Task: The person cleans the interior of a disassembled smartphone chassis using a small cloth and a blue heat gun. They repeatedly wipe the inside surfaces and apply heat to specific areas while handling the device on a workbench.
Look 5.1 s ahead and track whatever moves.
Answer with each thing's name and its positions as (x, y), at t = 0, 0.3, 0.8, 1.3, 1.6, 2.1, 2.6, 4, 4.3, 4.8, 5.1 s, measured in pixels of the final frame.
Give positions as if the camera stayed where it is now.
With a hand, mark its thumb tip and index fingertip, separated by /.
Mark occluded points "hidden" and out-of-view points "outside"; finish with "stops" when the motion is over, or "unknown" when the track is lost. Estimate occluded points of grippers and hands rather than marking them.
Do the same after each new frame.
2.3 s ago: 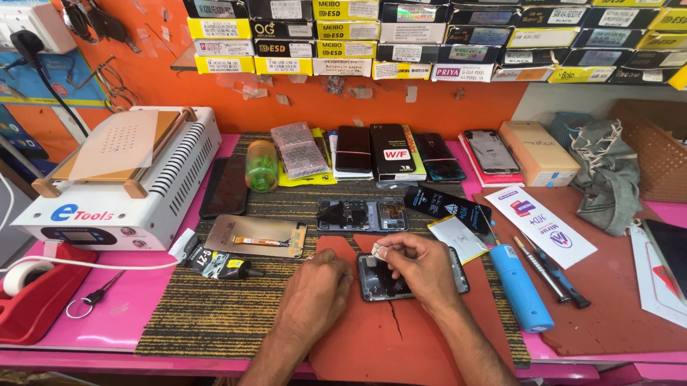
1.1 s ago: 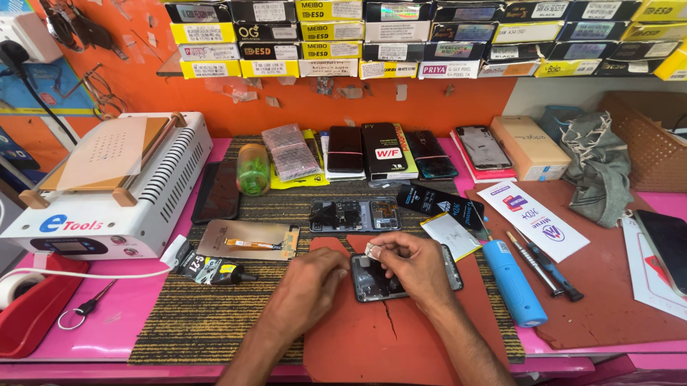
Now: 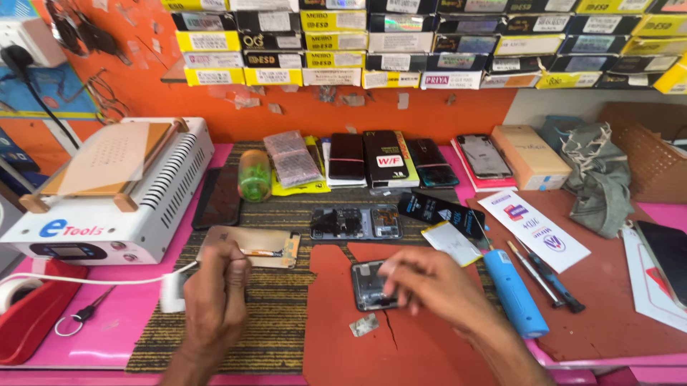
black and white glue tube: (180, 289) (315, 322) (363, 292) (376, 301) (412, 254) (388, 271) (388, 278) (389, 283) (390, 286) (388, 280) (397, 274)
left hand: (237, 256)/(239, 259) (266, 257)/(282, 252) (295, 251)/(296, 251) (347, 250)/(336, 239) (285, 236)/(275, 235) (325, 260)/(323, 257) (338, 278)/(335, 277) (339, 281)/(336, 281) (339, 282)/(336, 280) (338, 282)/(337, 281) (336, 277)/(331, 276)
right hand: (388, 271)/(381, 277) (337, 317)/(318, 305) (390, 279)/(368, 278) (377, 317)/(369, 282) (413, 270)/(410, 244) (382, 277)/(383, 258) (381, 282)/(384, 263) (384, 287)/(385, 270) (384, 290)/(386, 272) (381, 283)/(384, 266) (388, 277)/(392, 259)

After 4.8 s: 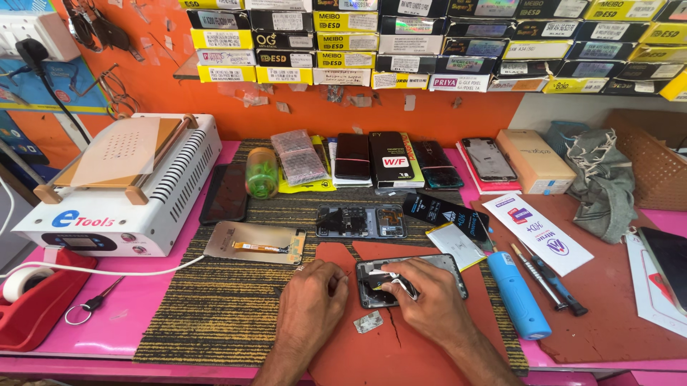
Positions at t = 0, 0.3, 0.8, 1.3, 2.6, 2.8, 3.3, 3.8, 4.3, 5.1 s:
black and white glue tube: (391, 282) (400, 276) (407, 272) (418, 268) (417, 271) (416, 271) (409, 278) (424, 260) (496, 235) (594, 326)
left hand: (341, 283)/(339, 282) (339, 278)/(333, 277) (301, 282)/(301, 286) (289, 295)/(287, 286) (351, 276)/(352, 269) (351, 276)/(352, 269) (363, 274)/(363, 289) (320, 282)/(322, 276) (333, 285)/(325, 280) (341, 280)/(334, 278)
right hand: (383, 285)/(387, 268) (390, 279)/(395, 261) (395, 276)/(400, 256) (405, 273)/(405, 257) (403, 277)/(401, 263) (404, 277)/(402, 263) (397, 285)/(396, 266) (411, 263)/(418, 245) (485, 241)/(492, 225) (589, 269)/(596, 263)

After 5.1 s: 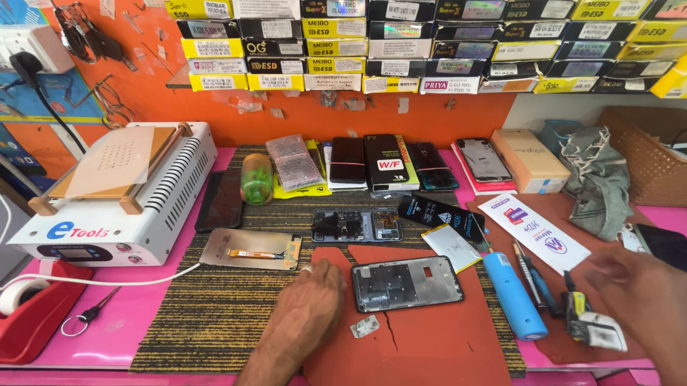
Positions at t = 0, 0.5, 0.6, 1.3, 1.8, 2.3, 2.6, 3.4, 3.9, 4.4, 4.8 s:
gray smartphone chassis: (408, 284) (408, 284) (408, 284) (408, 284) (408, 284) (408, 284) (408, 284) (389, 280) (387, 270) (400, 301) (400, 300)
small clear plastic film: hidden hidden hidden (377, 300) (375, 301) (370, 304) (364, 300) (394, 279) (415, 241) (404, 244) (404, 248)
left hand: (339, 285)/(331, 282) (366, 313)/(367, 294) (368, 319)/(368, 296) (369, 299)/(372, 298) (361, 298)/(367, 300) (361, 298)/(366, 301) (352, 292)/(357, 292) (372, 302)/(356, 294) (370, 233)/(365, 220) (399, 251)/(398, 240) (397, 252)/(397, 242)
right hand: (584, 267)/(591, 261) (393, 315)/(392, 303) (396, 312)/(393, 304) (388, 305)/(384, 297) (382, 311)/(381, 301) (376, 312)/(375, 303) (375, 302)/(370, 296) (401, 273)/(396, 272) (423, 238)/(420, 232) (410, 241)/(410, 237) (411, 245)/(411, 239)

